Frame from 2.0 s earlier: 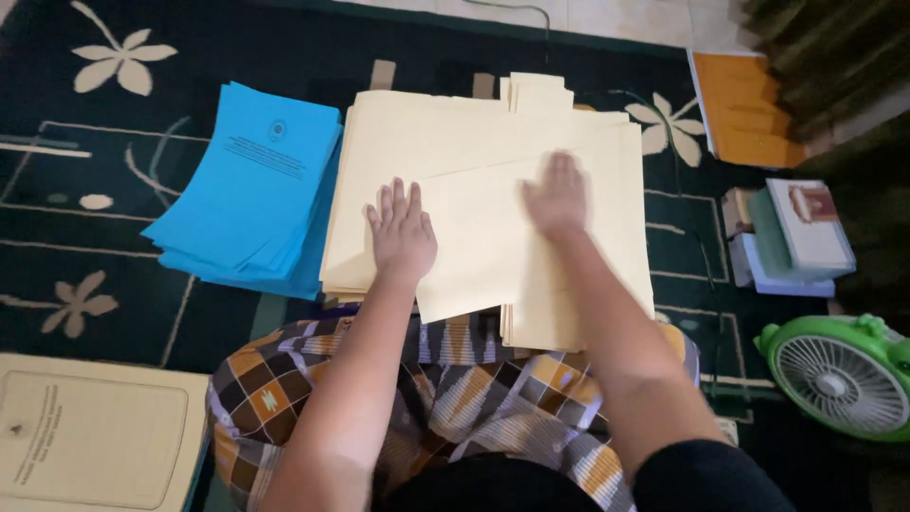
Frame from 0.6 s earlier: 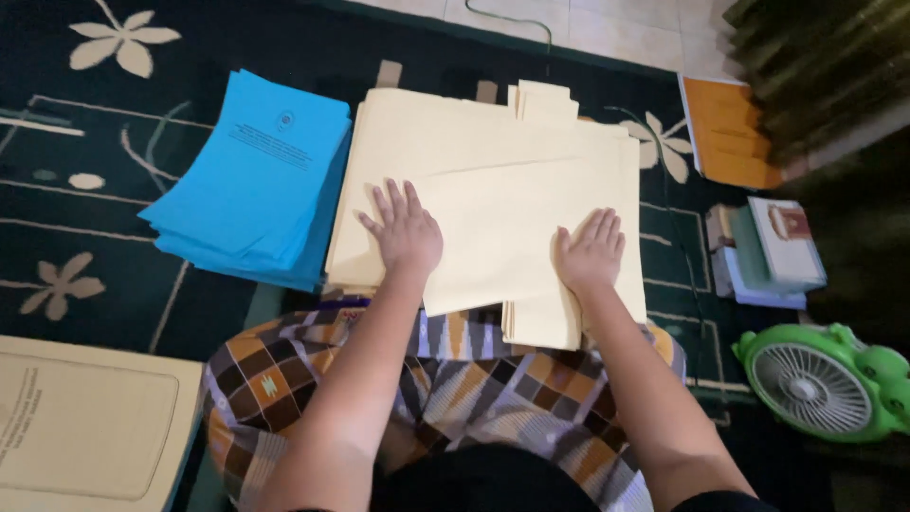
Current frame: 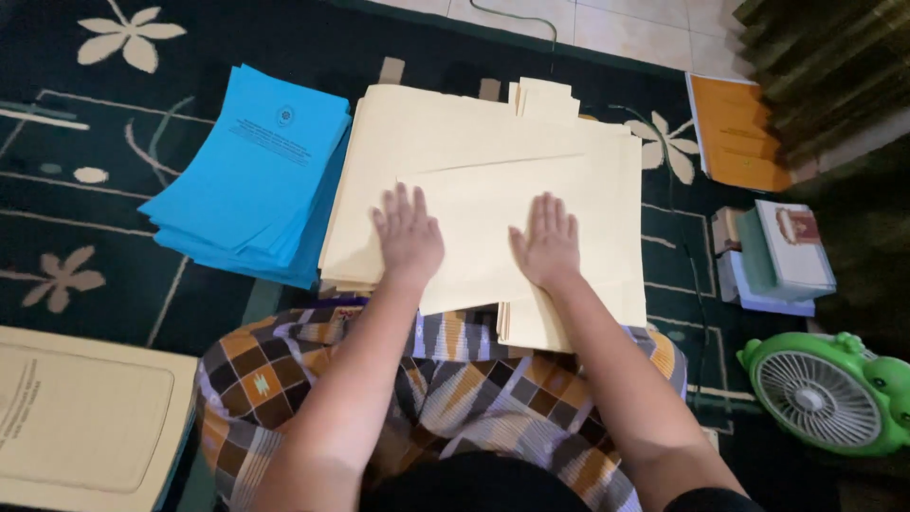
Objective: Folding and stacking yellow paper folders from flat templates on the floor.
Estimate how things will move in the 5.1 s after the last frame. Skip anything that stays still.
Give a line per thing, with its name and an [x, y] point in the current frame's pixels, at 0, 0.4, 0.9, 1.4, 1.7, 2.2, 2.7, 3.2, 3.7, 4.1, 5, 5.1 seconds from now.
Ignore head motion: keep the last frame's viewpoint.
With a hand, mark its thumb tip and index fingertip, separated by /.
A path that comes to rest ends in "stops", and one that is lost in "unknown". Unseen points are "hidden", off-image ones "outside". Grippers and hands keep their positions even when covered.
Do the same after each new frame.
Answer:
yellow paper folder: [498, 230] [494, 246] [499, 244] [494, 236] [501, 235] [484, 257] [495, 241] [500, 220] [609, 233] [364, 244] [83, 372] [94, 365]
left hand: [430, 218]/[416, 191] [428, 198]/[417, 175] [429, 219]/[419, 193] [439, 251]/[416, 222] [438, 189]/[403, 173] [447, 137]/[417, 121] [405, 192]/[378, 169] [462, 288]/[478, 268] [385, 383]/[402, 397] [297, 430]/[313, 416] [147, 473]/[98, 468] [157, 462]/[98, 462]
right hand: [511, 227]/[538, 199] [458, 214]/[467, 183] [550, 207]/[577, 185] [549, 238]/[585, 216] [542, 194]/[583, 175] [480, 140]/[513, 123] [574, 188]/[619, 181] [582, 254]/[619, 230] [561, 343]/[569, 303] [466, 331]/[462, 326] [158, 318]/[149, 315] [169, 317]/[168, 314]

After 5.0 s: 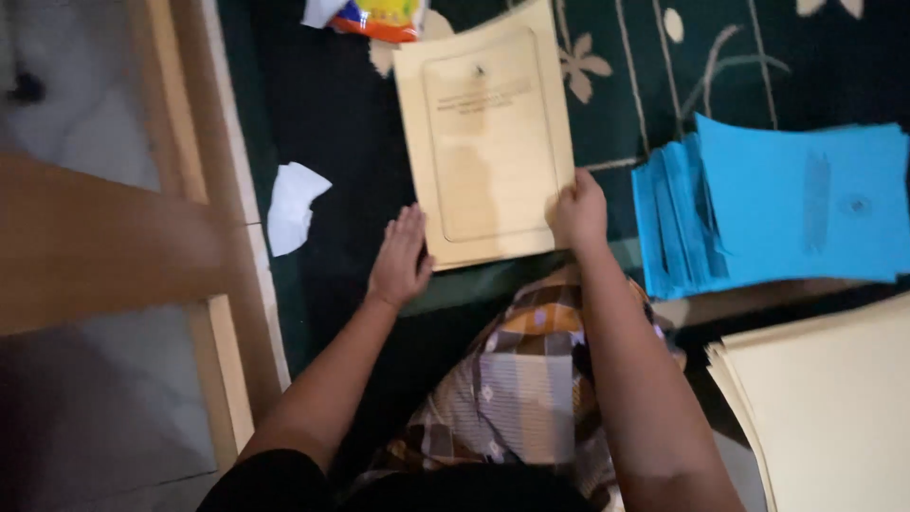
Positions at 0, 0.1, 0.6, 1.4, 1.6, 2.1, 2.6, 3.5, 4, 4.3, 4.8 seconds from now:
yellow paper folder: [832, 420] [832, 420] [832, 420] [832, 420] [832, 420] [832, 420] [832, 420] [811, 420] [819, 430] [815, 429] [803, 420]
left hand: [434, 257]/[424, 213] [444, 258]/[429, 211] [447, 257]/[432, 204] [452, 258]/[434, 205] [453, 260]/[436, 206] [451, 252]/[420, 195] outside outside outside outside outside
right hand: [568, 189]/[564, 176] [565, 192]/[564, 186] [561, 188]/[567, 171] [544, 202]/[569, 170] [545, 211]/[571, 177] [684, 389]/[721, 354] outside outside outside outside outside

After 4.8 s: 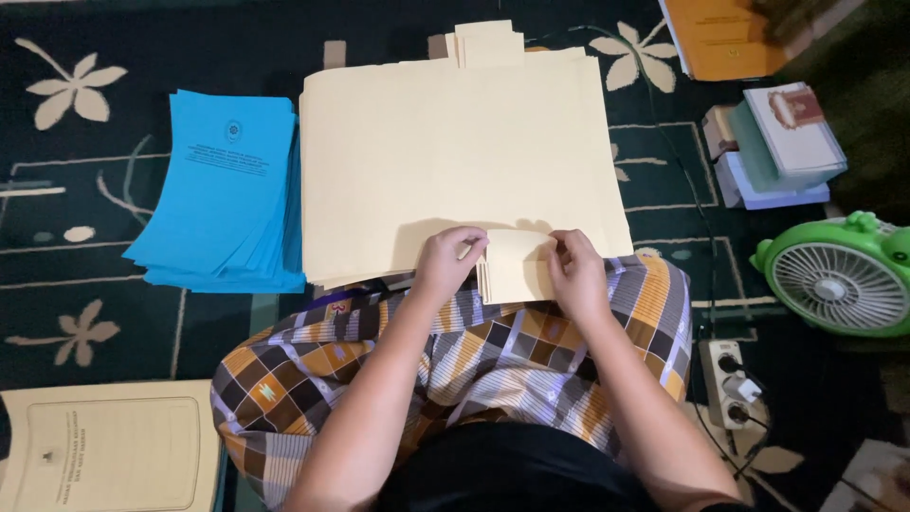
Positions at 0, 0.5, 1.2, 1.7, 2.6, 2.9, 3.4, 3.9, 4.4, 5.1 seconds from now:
yellow paper folder: [462, 164] [463, 167] [465, 169] [465, 169] [456, 168] [451, 167] [419, 167] stops
left hand: [483, 244]/[487, 238] [485, 227]/[487, 199] [483, 225]/[483, 197] [464, 227]/[474, 194] [521, 260]/[516, 229] [519, 240]/[534, 217] [476, 253]/[493, 231] [470, 261]/[513, 245] [477, 264]/[511, 246] [466, 269]/[510, 246]
right hand: [548, 252]/[550, 235] [512, 229]/[526, 206] [512, 217]/[530, 182] [486, 209]/[501, 179] [574, 178]/[594, 156] [601, 224]/[630, 203] [531, 242]/[533, 219] [534, 216]/[538, 185] [516, 188]/[527, 160] [520, 138]/[534, 117]

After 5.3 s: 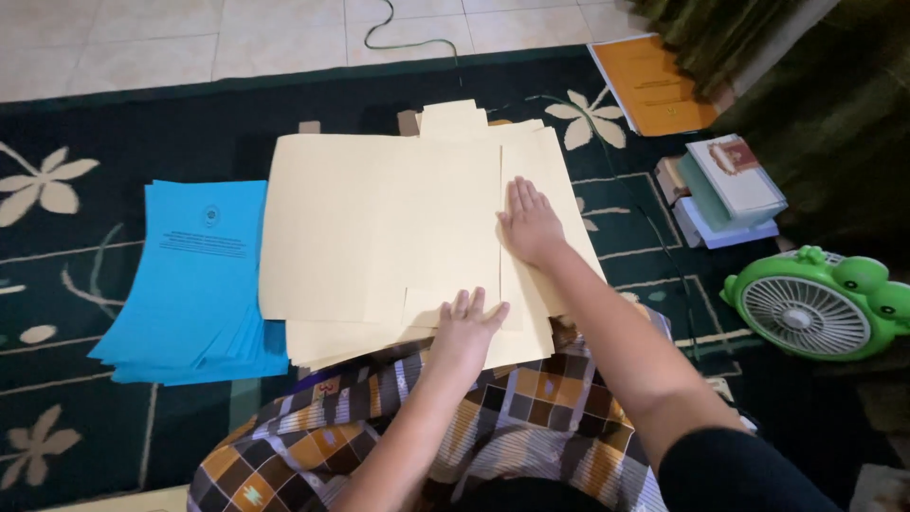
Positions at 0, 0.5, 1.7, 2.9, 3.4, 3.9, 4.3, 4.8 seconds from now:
yellow paper folder: [398, 230] [399, 226] [402, 218] [486, 252] [444, 252] [439, 254] [444, 260] [450, 251]
left hand: [464, 336]/[508, 306] [462, 340]/[508, 305] [476, 298]/[481, 258] [359, 287]/[363, 273] [348, 246]/[334, 245] [404, 254]/[380, 227] [382, 249]/[367, 224] [391, 262]/[365, 242]
right hand: [499, 209]/[513, 186] [500, 172]/[514, 149] [496, 188]/[514, 162] [599, 213]/[601, 200] [530, 204]/[543, 190] [433, 247]/[424, 212] [470, 193]/[482, 160] [508, 236]/[531, 205]

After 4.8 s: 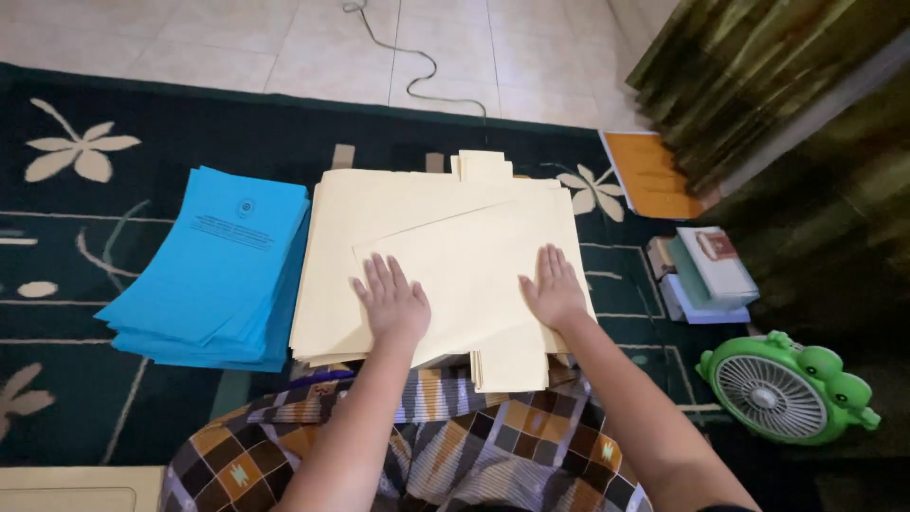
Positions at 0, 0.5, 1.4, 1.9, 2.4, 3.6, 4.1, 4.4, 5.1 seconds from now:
yellow paper folder: [466, 280] [454, 286] [456, 294] [449, 292] [456, 292] [457, 283] [464, 282] [462, 280] [495, 313]
left hand: [414, 281]/[391, 259] [400, 280]/[384, 257] [392, 291]/[368, 264] [392, 289]/[370, 263] [385, 289]/[365, 263] [411, 265]/[390, 242] [406, 264]/[389, 242] [470, 328]/[444, 291] [409, 391]/[431, 367]
right hand: [521, 275]/[543, 252] [476, 280]/[482, 250] [501, 244]/[519, 218] [449, 301]/[459, 266] [476, 237]/[495, 210] [434, 262]/[440, 233] [515, 241]/[531, 221] [532, 265]/[549, 246] [544, 379]/[552, 346]

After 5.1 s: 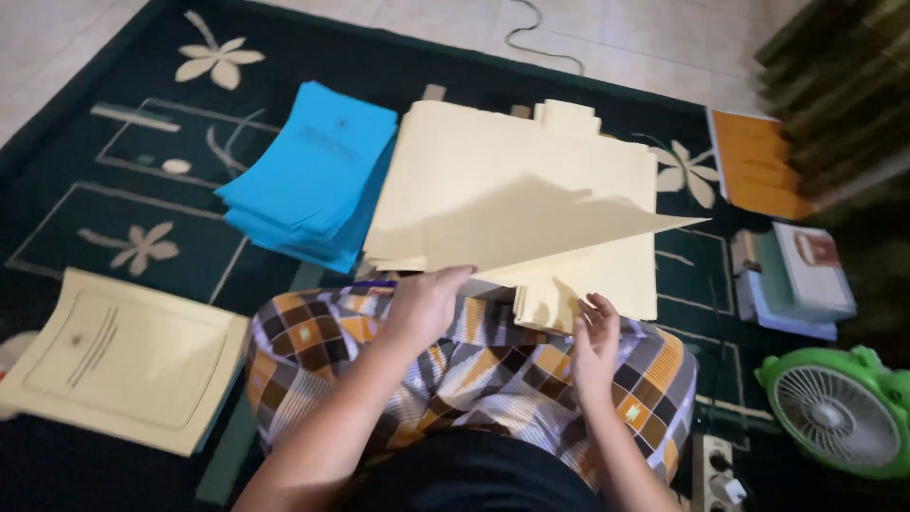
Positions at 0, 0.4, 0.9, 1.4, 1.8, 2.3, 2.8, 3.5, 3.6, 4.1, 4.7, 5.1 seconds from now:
yellow paper folder: [547, 239] [430, 145] [124, 264] [179, 290] [177, 291] [169, 293] [170, 294] [153, 304] [170, 306] [152, 321] stops
left hand: [454, 284]/[478, 270] [304, 344]/[320, 329] [126, 367]/[104, 370] [233, 374]/[170, 372] [228, 372]/[167, 370] [227, 374]/[167, 371] [226, 375]/[165, 372] [232, 378]/[172, 379] [235, 379]/[175, 379] [224, 386]/[176, 384] [264, 310]/[261, 291] [550, 297]/[566, 257]
right hand: [576, 321]/[593, 293] [482, 304]/[480, 290] [248, 255]/[247, 250] [269, 264]/[267, 257] [262, 267]/[261, 257] [235, 276]/[236, 252] [241, 281]/[235, 252] [223, 266]/[207, 234] [224, 257]/[208, 227] [540, 260]/[534, 243] [596, 318]/[600, 301] [558, 306]/[578, 270]

